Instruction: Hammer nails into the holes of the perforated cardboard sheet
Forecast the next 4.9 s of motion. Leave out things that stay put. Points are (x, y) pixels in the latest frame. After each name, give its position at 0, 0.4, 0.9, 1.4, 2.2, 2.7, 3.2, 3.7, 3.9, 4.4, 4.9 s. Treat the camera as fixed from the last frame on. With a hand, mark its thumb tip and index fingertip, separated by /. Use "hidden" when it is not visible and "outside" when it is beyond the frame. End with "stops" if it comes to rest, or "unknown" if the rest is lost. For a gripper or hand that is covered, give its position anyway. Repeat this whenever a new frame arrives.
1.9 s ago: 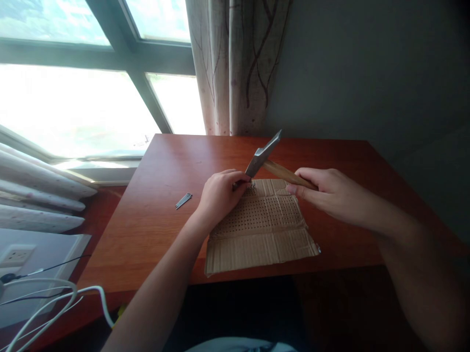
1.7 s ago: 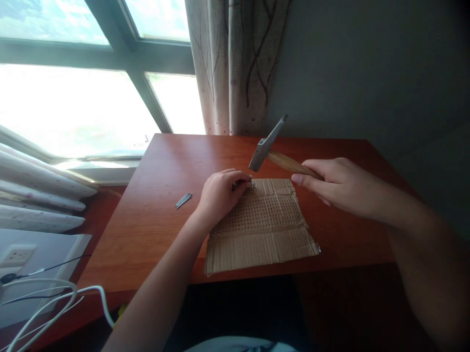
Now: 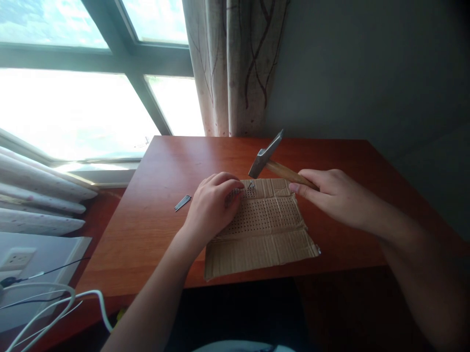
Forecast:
wooden-handled steel hammer: (284, 172) (284, 171) (280, 173) (275, 176) (276, 181) (273, 183) (360, 159) (364, 163) (360, 163) (359, 156) (362, 152)
left hand: (239, 192)/(245, 189) (240, 201)/(246, 202) (240, 201)/(247, 202) (240, 202)/(247, 201) (240, 202)/(247, 201) (240, 201)/(247, 201) (240, 201)/(246, 202) (239, 202)/(246, 202) (239, 203)/(246, 201) (234, 196)/(234, 187) (186, 198)/(182, 199)
right hand: (288, 186)/(311, 198) (288, 186)/(314, 197) (283, 187)/(305, 199) (280, 190)/(300, 201) (280, 193)/(300, 203) (276, 195)/(289, 206) (328, 158)/(337, 178) (334, 153)/(335, 178) (338, 154)/(325, 157) (336, 149)/(334, 173) (341, 145)/(335, 170)

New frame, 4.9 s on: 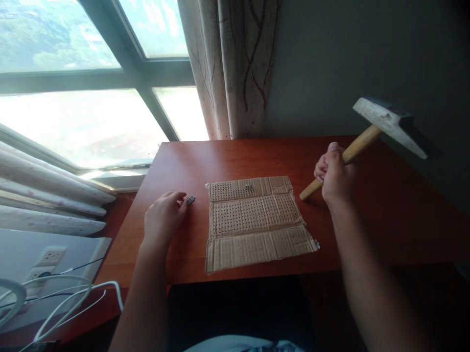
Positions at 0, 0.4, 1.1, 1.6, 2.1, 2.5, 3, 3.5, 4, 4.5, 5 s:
wooden-handled steel hammer: (356, 148) (355, 149) (362, 148) (351, 146) (358, 148) (359, 149) (359, 150) (320, 156) (280, 170) (280, 166) (273, 173)
small steel nail: hidden (185, 202) (185, 198) (234, 182) (243, 183) stops
left hand: (189, 199)/(187, 199) (186, 199)/(185, 203) (185, 197)/(184, 199) (234, 185)/(234, 184) (240, 184)/(241, 183) (241, 184)/(242, 183) (241, 184)/(245, 185) stops
right hand: (334, 142)/(332, 167) (333, 143)/(330, 167) (343, 144)/(335, 168) (330, 145)/(328, 168) (336, 144)/(333, 169) (335, 146)/(333, 170) (334, 146)/(332, 169) (303, 160)/(314, 176) (279, 181)/(302, 192) (276, 181)/(302, 193) (269, 187)/(295, 197)

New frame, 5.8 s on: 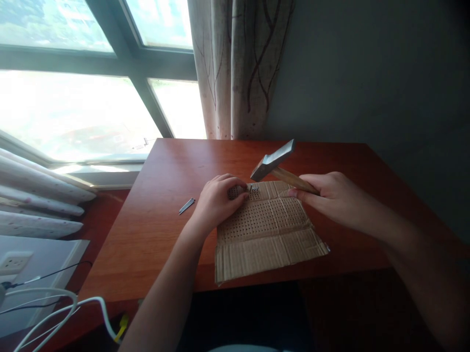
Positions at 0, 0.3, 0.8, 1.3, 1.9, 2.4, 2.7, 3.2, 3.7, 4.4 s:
wooden-handled steel hammer: (288, 178) (277, 183) (276, 184) (331, 165) (360, 169) (362, 170) (354, 169) (366, 174) (374, 176) (377, 176)
small steel nail: hidden hidden hidden hidden hidden hidden hidden (187, 205) (188, 202) (246, 183)
left hand: (245, 195)/(247, 191) (244, 195)/(247, 190) (245, 195)/(247, 191) (245, 195)/(246, 192) (245, 195)/(247, 191) (239, 187)/(241, 182) (196, 186)/(197, 184) (191, 201)/(188, 204) (190, 201)/(186, 204) (248, 184)/(245, 183)
right hand: (287, 193)/(309, 204) (280, 195)/(303, 206) (279, 196)/(297, 206) (309, 166)/(318, 179) (333, 160)/(326, 177) (332, 163)/(330, 181) (327, 163)/(325, 182) (334, 165)/(332, 185) (341, 166)/(337, 186) (344, 165)/(339, 186)

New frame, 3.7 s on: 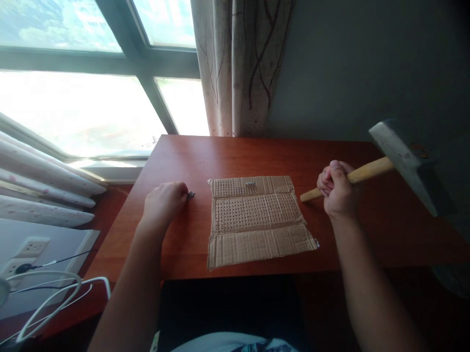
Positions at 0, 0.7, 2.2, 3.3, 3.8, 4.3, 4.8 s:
wooden-handled steel hammer: (366, 172) (369, 172) (372, 173) (368, 173) (359, 167) (297, 170) (281, 168)
small steel nail: (187, 196) (240, 177) (244, 181) stops
left hand: (189, 194)/(186, 197) (241, 178)/(239, 177) (241, 181)/(243, 182) stops
right hand: (333, 162)/(330, 182) (336, 161)/(333, 182) (337, 162)/(334, 182) (335, 161)/(331, 182) (326, 158)/(325, 178) (287, 185)/(296, 188) (276, 186)/(301, 194)

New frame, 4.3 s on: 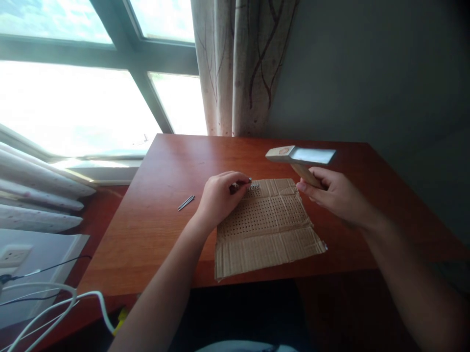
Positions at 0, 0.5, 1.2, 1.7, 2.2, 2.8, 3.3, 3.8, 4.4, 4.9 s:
wooden-handled steel hammer: (305, 173) (291, 171) (289, 171) (285, 175) (279, 179) (280, 178) (275, 180) (274, 181) (273, 183) (349, 164)
right hand: (295, 188)/(303, 191) (287, 190)/(312, 199) (285, 187)/(309, 198) (284, 188)/(307, 199) (278, 191)/(299, 203) (281, 190)/(301, 203) (279, 192)/(298, 203) (278, 194)/(290, 204) (278, 194)/(292, 205) (317, 166)/(325, 179)

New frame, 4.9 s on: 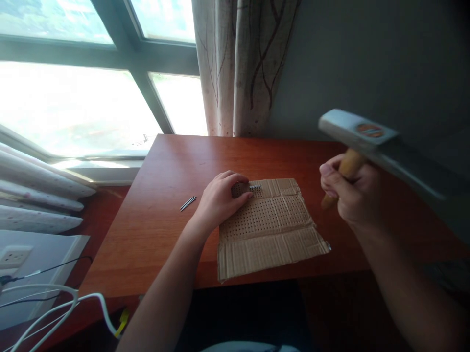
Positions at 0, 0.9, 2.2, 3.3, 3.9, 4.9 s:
wooden-handled steel hammer: (352, 164) (371, 161) (381, 163) (381, 164) stops
small steel nail: hidden hidden (189, 201) (189, 201) (191, 200) (241, 178)
left hand: (248, 194)/(247, 186) (248, 194)/(248, 185) (190, 200)/(188, 200) (191, 200)/(187, 202) (191, 200)/(188, 203) (242, 182)/(239, 180)
right hand: (320, 166)/(328, 180) (345, 153)/(341, 174) (351, 156)/(351, 179) stops

